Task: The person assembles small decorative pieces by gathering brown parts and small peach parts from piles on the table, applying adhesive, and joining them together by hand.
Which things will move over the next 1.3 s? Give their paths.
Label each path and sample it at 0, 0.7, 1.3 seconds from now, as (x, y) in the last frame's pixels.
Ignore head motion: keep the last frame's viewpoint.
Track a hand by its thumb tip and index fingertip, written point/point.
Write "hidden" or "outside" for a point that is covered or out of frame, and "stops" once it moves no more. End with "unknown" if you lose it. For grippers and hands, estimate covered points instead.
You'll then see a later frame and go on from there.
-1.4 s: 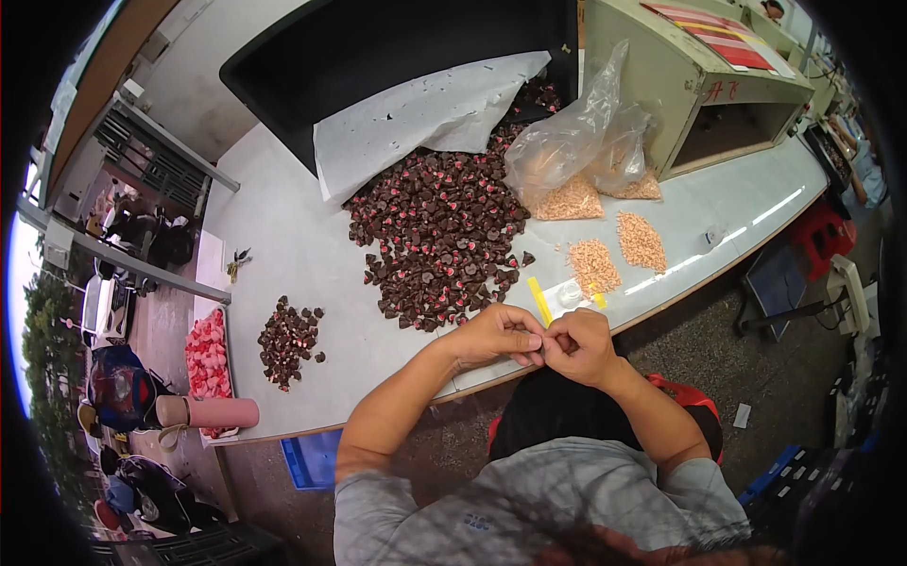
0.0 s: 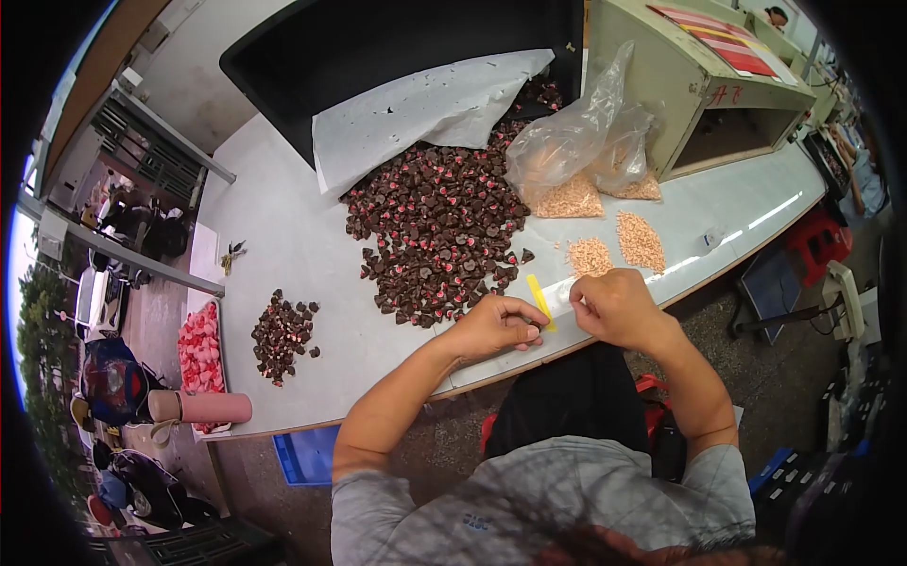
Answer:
right hand: (581, 303)/(583, 300) (585, 290)/(591, 288) (554, 323)/(558, 317)

